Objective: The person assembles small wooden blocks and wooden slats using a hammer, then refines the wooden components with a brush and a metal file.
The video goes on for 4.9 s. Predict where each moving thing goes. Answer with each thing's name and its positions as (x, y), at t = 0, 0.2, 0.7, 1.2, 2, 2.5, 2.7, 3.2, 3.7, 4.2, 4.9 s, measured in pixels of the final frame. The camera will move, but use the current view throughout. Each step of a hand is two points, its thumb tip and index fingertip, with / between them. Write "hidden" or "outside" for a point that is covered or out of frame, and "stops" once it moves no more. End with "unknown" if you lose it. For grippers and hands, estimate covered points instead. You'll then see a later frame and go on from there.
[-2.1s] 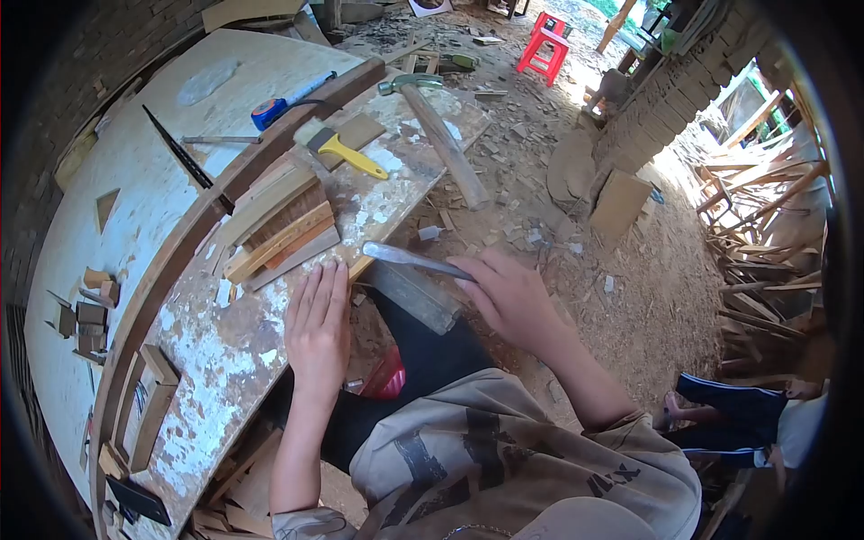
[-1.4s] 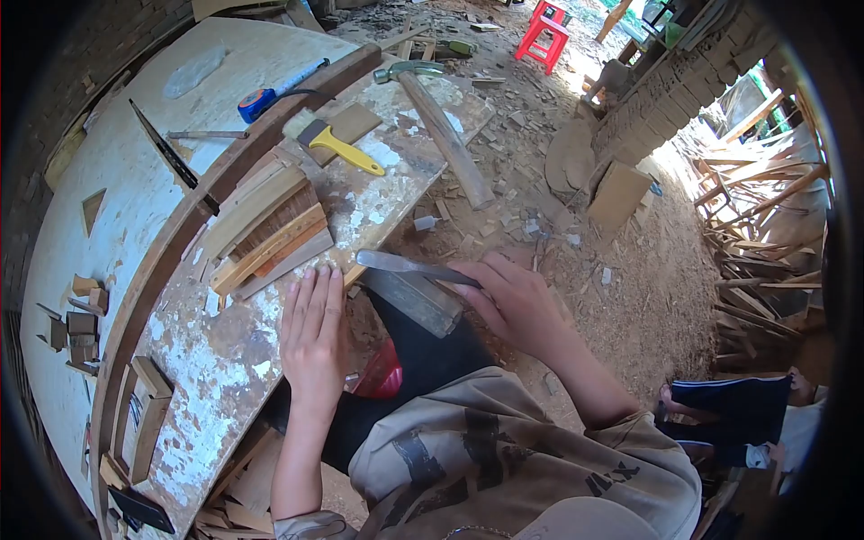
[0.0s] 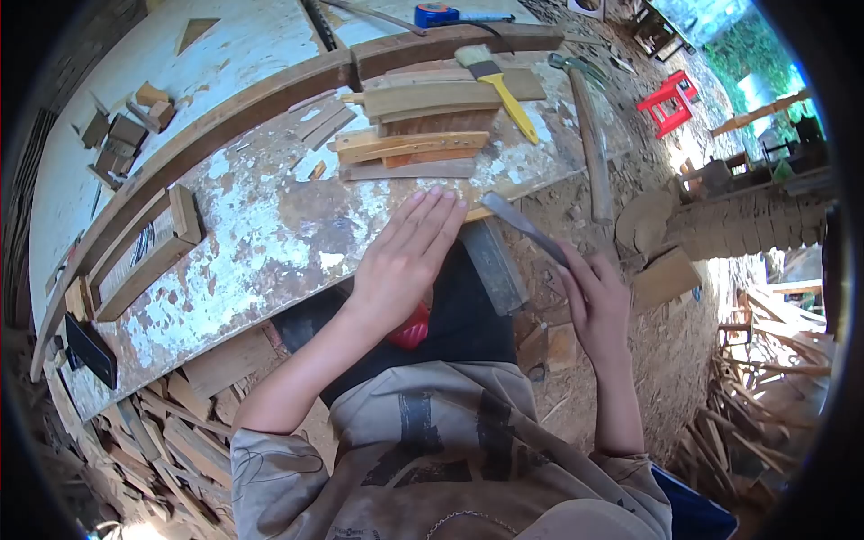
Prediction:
flat metal file: (527, 228) (617, 213) (554, 225) (537, 238) (525, 228) (553, 221) (556, 252) (549, 244) (533, 246) (532, 240) (523, 191)
right hand: (573, 269)/(572, 240) (608, 266)/(617, 235) (583, 269)/(583, 238) (562, 280)/(564, 252) (564, 278)/(556, 242) (574, 278)/(583, 238) (566, 294)/(573, 265) (569, 292)/(565, 277) (551, 289)/(551, 274) (543, 284)/(552, 263) (540, 233)/(547, 193)

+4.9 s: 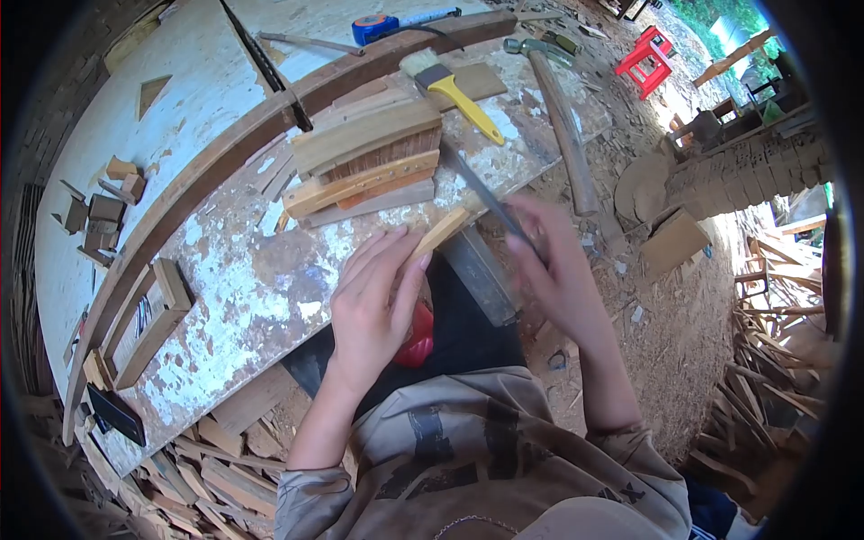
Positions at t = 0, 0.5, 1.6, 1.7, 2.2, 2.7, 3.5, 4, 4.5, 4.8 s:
flat metal file: (491, 201) (483, 176) stops
small light wooden slat: (433, 238) (439, 240) (460, 254) (465, 256) (552, 298) (585, 305) (574, 295) (560, 284) (556, 272) (558, 277)
small steel nail: hidden hidden (486, 241) (490, 245) (587, 293) (632, 321) (616, 306) (602, 283) (593, 269) (591, 274)
left hand: (423, 263)/(414, 238) (429, 269)/(422, 243) (463, 265)/(451, 260) (470, 267)/(459, 262) (556, 308)/(549, 293) (592, 316)/(590, 299) (582, 308)/(578, 290) (566, 293)/(566, 276) (562, 281)/(559, 263) (561, 283)/(558, 268)
right hand: (514, 246)/(516, 201) (497, 262)/(501, 222) (489, 259)/(502, 256) (493, 263)/(503, 259) (590, 316)/(601, 314) (630, 339)/(636, 333) (614, 327)/(612, 323) (606, 304)/(606, 295) (599, 288)/(593, 289) (598, 286)/(585, 299)

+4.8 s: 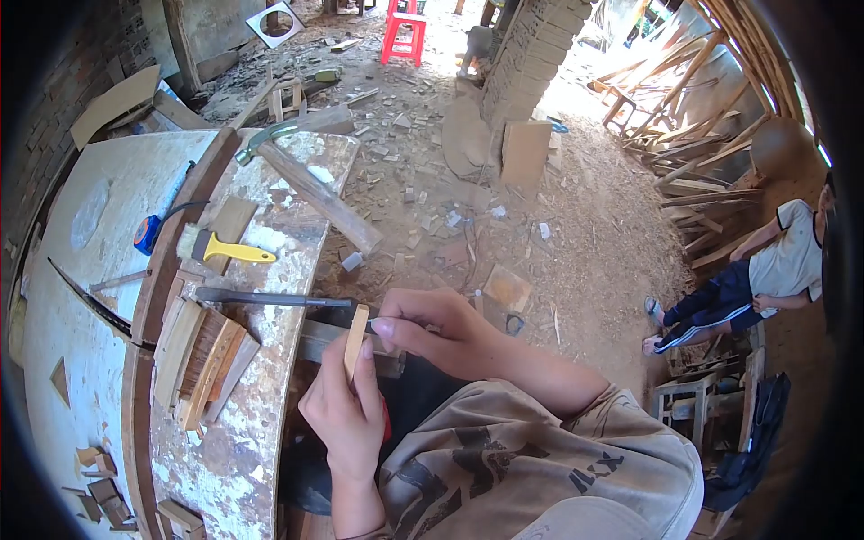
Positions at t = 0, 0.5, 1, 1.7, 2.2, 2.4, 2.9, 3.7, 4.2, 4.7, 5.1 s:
small light wooden slat: (355, 343) (358, 335) (343, 347) (337, 341) (340, 331) (340, 332) (339, 334) (337, 348) (339, 348) (334, 350) (331, 343)
claw hammer with wooden handle: (309, 186) (309, 186) (309, 186) (304, 183) (305, 181) (305, 182) (302, 180) (318, 165) (405, 129) (409, 196) (400, 216)
small steel nail: (373, 321) (375, 314) (363, 323) (357, 317) (361, 308) (360, 309) (359, 312) (355, 326) (358, 326) (353, 327) (350, 322)
left hand: (358, 347)/(352, 334) (365, 340)/(359, 330) (352, 354)/(340, 345) (347, 344)/(337, 337) (350, 335)/(340, 329) (349, 334)/(339, 328) (347, 338)/(339, 332) (347, 352)/(335, 346) (345, 355)/(337, 346) (343, 352)/(333, 344) (341, 343)/(335, 337)
right hand: (380, 329)/(391, 339) (384, 323)/(382, 329) (357, 235)/(366, 198) (332, 228)/(336, 190) (333, 227)/(336, 192) (333, 227)/(336, 191) (332, 228)/(336, 191) (324, 197)/(321, 208) (349, 140)/(379, 152) (376, 206)/(386, 211) (368, 220)/(387, 228)

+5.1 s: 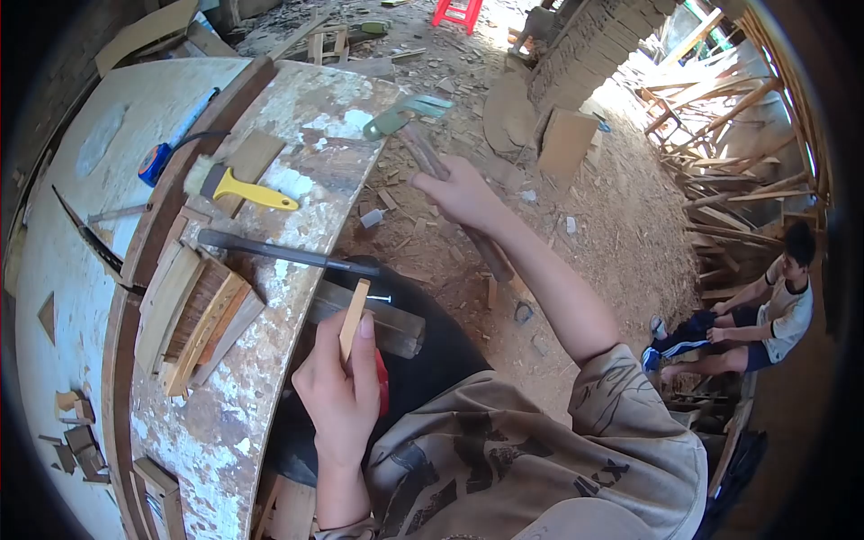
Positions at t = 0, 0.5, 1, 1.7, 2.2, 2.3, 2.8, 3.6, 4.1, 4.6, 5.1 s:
small light wooden slat: (352, 320) (360, 313) (317, 324) (289, 380) (249, 318) (237, 307) (202, 304) (98, 329) (135, 334) (29, 355) (131, 356)
claw hammer with wooden handle: (444, 182) (441, 185) (433, 227) (473, 371) (435, 339) (426, 331) (403, 330) (397, 290) (384, 367) (398, 353) (379, 331)
small steel nail: (379, 298) (388, 289) (342, 292) (323, 353) (288, 294) (275, 285) (242, 282) (119, 286) (165, 305) (161, 318) (158, 330)
left hand: (364, 322)/(357, 313) (371, 318)/(364, 306) (330, 332)/(320, 323) (307, 401)/(275, 386) (265, 343)/(228, 342) (255, 339)/(219, 341) (217, 332)/(185, 343) (120, 358)/(126, 363) (162, 362)/(146, 370) (44, 376)/(68, 383) (158, 382)/(142, 394)
right hand: (412, 181)/(430, 193) (409, 183)/(425, 199) (409, 214)/(412, 217) (446, 370)/(407, 360) (408, 337)/(375, 335) (398, 328)/(365, 330) (378, 339)/(345, 320) (373, 223)/(290, 251) (341, 306)/(279, 371) (340, 350)/(300, 315) (325, 304)/(276, 279)

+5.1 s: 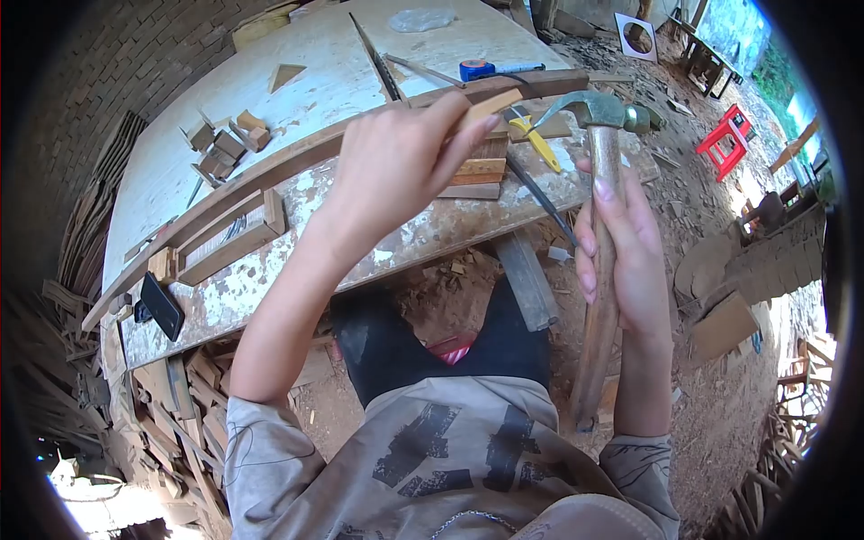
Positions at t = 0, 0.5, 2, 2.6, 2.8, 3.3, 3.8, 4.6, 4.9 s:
small light wooden slat: (486, 108) (469, 74) (482, 91) (482, 89) (491, 82) (494, 76) (505, 68) stops
claw hammer with wooden handle: (605, 223) (603, 230) (582, 209) (588, 175) (611, 183) (617, 199) (625, 205) (617, 183) (619, 187)
small steel nail: (520, 116) (504, 75) (514, 95) (514, 95) (524, 90) (529, 84) (539, 77) stops
left hand: (489, 129)/(451, 128) (478, 92)/(438, 102) (487, 107)/(451, 113) (493, 100)/(448, 116) (499, 98)/(454, 108) (500, 89)/(460, 97) (507, 80)/(462, 95) stops
right hand: (606, 180)/(577, 163) (594, 187)/(573, 166) (560, 181)/(558, 155) (604, 193)/(578, 141) (587, 189)/(588, 130) (597, 186)/(569, 162) (605, 181)/(578, 157) (595, 185)/(601, 142) (590, 191)/(591, 154)

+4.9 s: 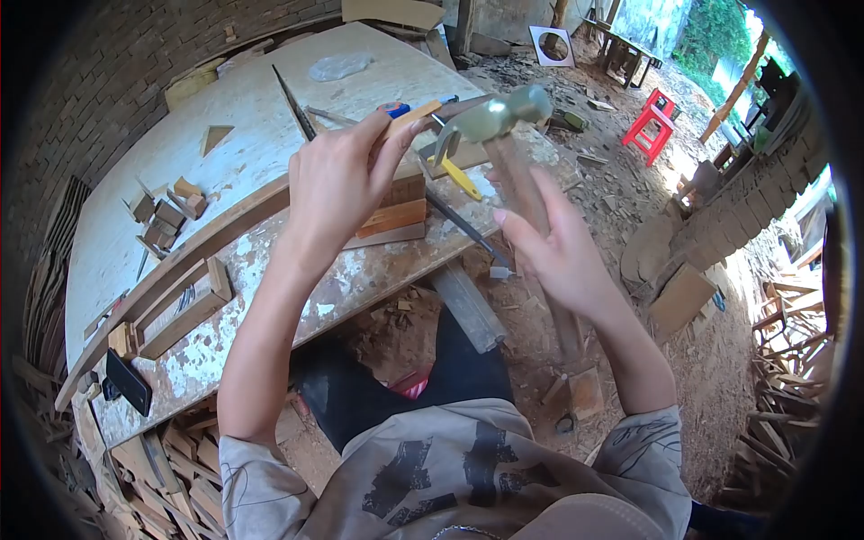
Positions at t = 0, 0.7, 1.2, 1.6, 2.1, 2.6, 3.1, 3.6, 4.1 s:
small light wooden slat: (409, 119) (410, 116) (410, 104) (409, 95) (407, 94) (404, 91) (408, 97) (438, 103) (386, 69)
claw hammer with wooden handle: (529, 207) (521, 199) (505, 185) (494, 183) (488, 189) (489, 164) (502, 188) (524, 195) (517, 198)
small steel nail: (439, 120) (441, 117) (433, 104) (431, 92) (431, 90) (441, 96) (451, 101) (461, 107) hidden
left hand: (413, 126)/(374, 151) (418, 121)/(391, 134) (418, 108)/(389, 132) (420, 97)/(393, 122) (419, 95)/(393, 123) (415, 94)/(387, 114) (418, 105)/(392, 118) (444, 115)/(418, 130) (394, 83)/(377, 105)
right hand: (501, 218)/(499, 181) (492, 205)/(488, 173) (485, 185)/(492, 151) (467, 175)/(469, 151) (462, 171)/(458, 152) (484, 176)/(487, 138) (469, 187)/(466, 160) (499, 198)/(509, 161) (491, 197)/(499, 162)

